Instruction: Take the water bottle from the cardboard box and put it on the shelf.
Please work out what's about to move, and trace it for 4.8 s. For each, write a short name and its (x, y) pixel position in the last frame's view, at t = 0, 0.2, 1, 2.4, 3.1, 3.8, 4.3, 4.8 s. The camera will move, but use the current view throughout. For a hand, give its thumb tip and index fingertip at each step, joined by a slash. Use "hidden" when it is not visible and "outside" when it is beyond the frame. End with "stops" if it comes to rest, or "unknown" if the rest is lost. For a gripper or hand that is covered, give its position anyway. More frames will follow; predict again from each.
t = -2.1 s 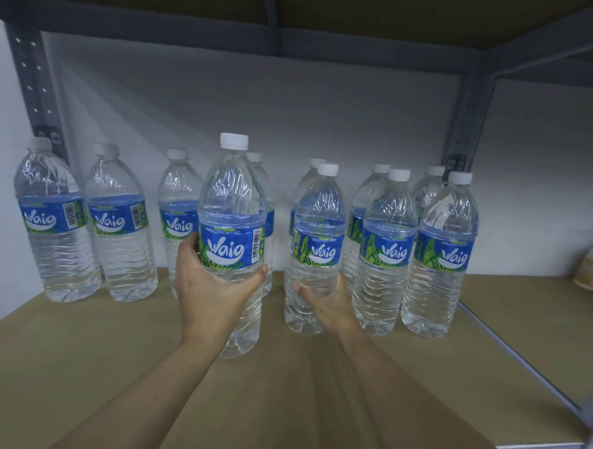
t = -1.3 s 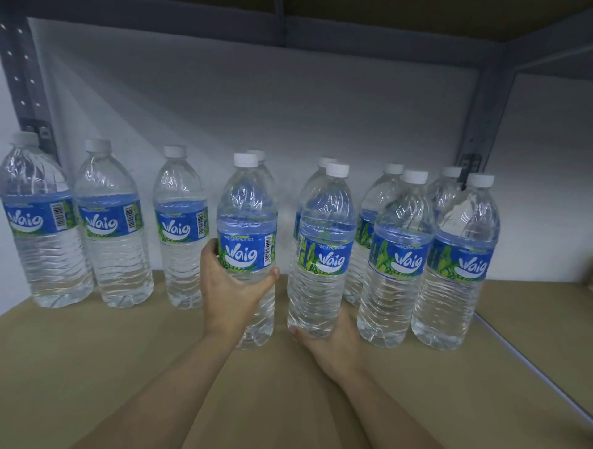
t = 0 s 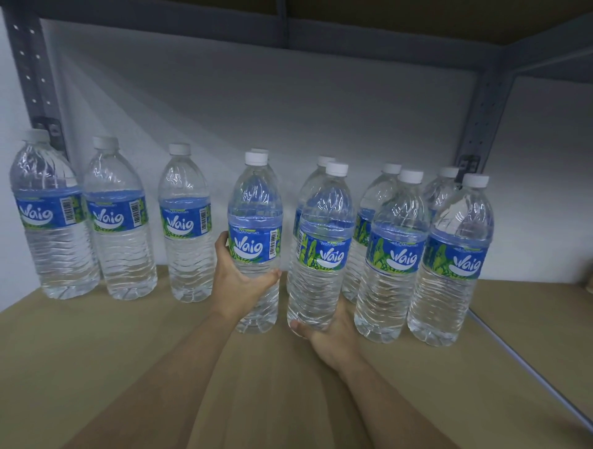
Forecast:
left hand: (281, 272)/(237, 231) (281, 273)/(235, 233) (163, 386)/(155, 347) unknown
right hand: (288, 324)/(323, 289) (286, 323)/(326, 283) (214, 383)/(223, 334) unknown

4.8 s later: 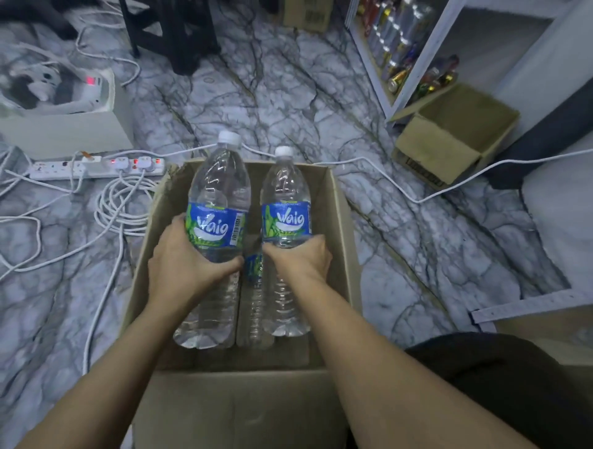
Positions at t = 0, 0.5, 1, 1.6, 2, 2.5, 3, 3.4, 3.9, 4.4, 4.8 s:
clear water bottle with blue label: (215, 241) (507, 84) hidden hidden outside outside outside outside outside outside outside
clear water bottle with blue label: (285, 239) outside hidden hidden outside outside outside outside outside outside outside
left hand: (248, 260)/(205, 224) (570, 165)/(500, 65) unknown
right hand: (263, 241)/(299, 240) (544, 168)/outside unknown

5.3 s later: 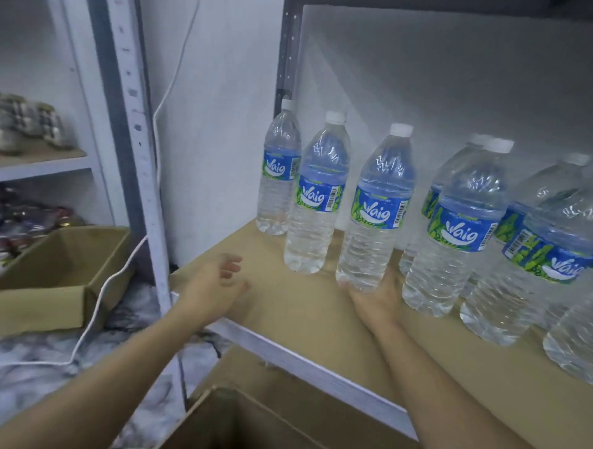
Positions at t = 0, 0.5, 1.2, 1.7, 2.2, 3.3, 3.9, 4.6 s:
clear water bottle with blue label: hidden hidden outside outside outside hidden outside (255, 178)
clear water bottle with blue label: hidden hidden outside outside outside hidden (54, 305) (361, 209)
left hand: (247, 286)/(242, 266) outside outside outside outside unknown
right hand: (336, 278)/(379, 267) outside outside outside outside unknown

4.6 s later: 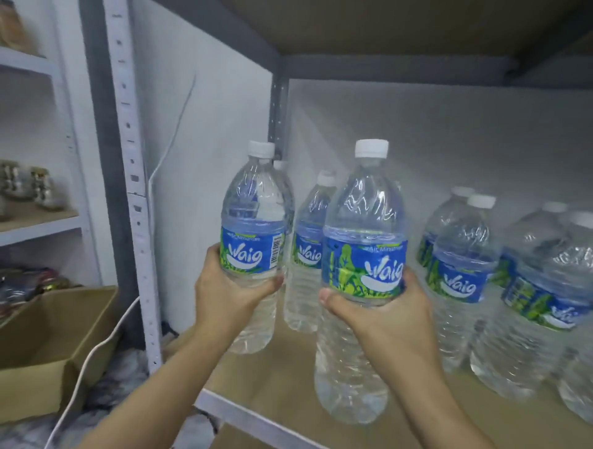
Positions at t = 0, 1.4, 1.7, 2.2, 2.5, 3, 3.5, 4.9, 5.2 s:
clear water bottle with blue label: (252, 250) (265, 239) (267, 240) (267, 240) hidden hidden hidden hidden hidden
clear water bottle with blue label: (361, 280) (420, 300) (437, 303) outside outside outside outside outside outside
left hand: (284, 282)/(241, 250) (287, 267)/(252, 236) (273, 281)/(236, 240) (456, 355)/(460, 346) outside outside outside outside outside
right hand: (320, 299)/(362, 274) (380, 313)/(418, 292) (395, 316)/(434, 295) (537, 363)/outside outside outside outside outside outside

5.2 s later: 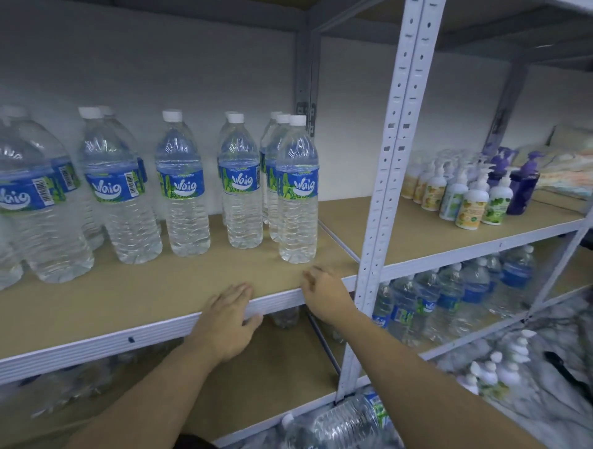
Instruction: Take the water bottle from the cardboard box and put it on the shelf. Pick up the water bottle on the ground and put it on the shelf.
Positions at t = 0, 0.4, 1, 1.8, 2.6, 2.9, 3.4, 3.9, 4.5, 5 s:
clear water bottle with blue label: hidden hidden outside outside outside outside outside (344, 368) (203, 229) (135, 180)
clear water bottle with blue label: hidden outside outside outside outside outside outside (415, 377) (295, 244) (217, 188)
left hand: (264, 309)/(253, 280) (268, 350)/(263, 337) (337, 425)/(314, 411) outside outside outside outside (363, 396)/(333, 362) (261, 243)/(194, 217) (188, 196)/(126, 171)
right hand: (306, 282)/(306, 281) (339, 347)/(337, 332) outside/(452, 433) outside outside outside outside (384, 397)/(416, 379) (264, 275)/(300, 233) (192, 213)/(227, 178)

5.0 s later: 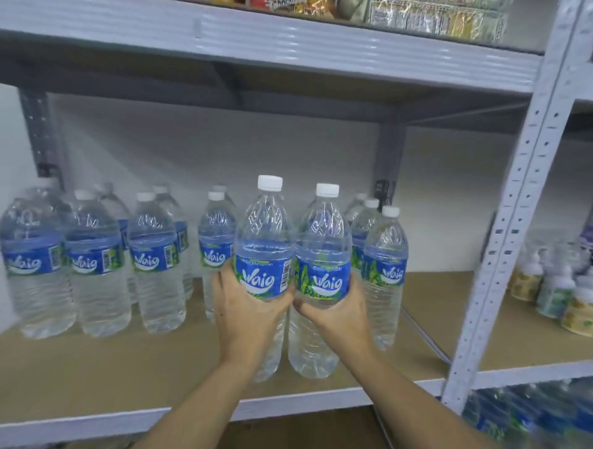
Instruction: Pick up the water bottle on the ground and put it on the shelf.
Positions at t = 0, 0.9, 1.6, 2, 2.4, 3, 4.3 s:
clear water bottle with blue label: (262, 278) (260, 279) (266, 283) (271, 283) (275, 274) stops
clear water bottle with blue label: (321, 281) (331, 278) stops
left hand: (296, 288)/(247, 260) (289, 287)/(249, 267) (294, 293)/(254, 271) (299, 295)/(260, 274) (301, 282)/(263, 263) (303, 285)/(267, 264) (285, 338)/(251, 326)
right hand: (294, 302)/(327, 269) (310, 295)/(338, 273) (307, 316)/(336, 292) (305, 345)/(335, 307) (307, 335)/(335, 305) (307, 337)/(334, 306) (334, 369)/(347, 331)

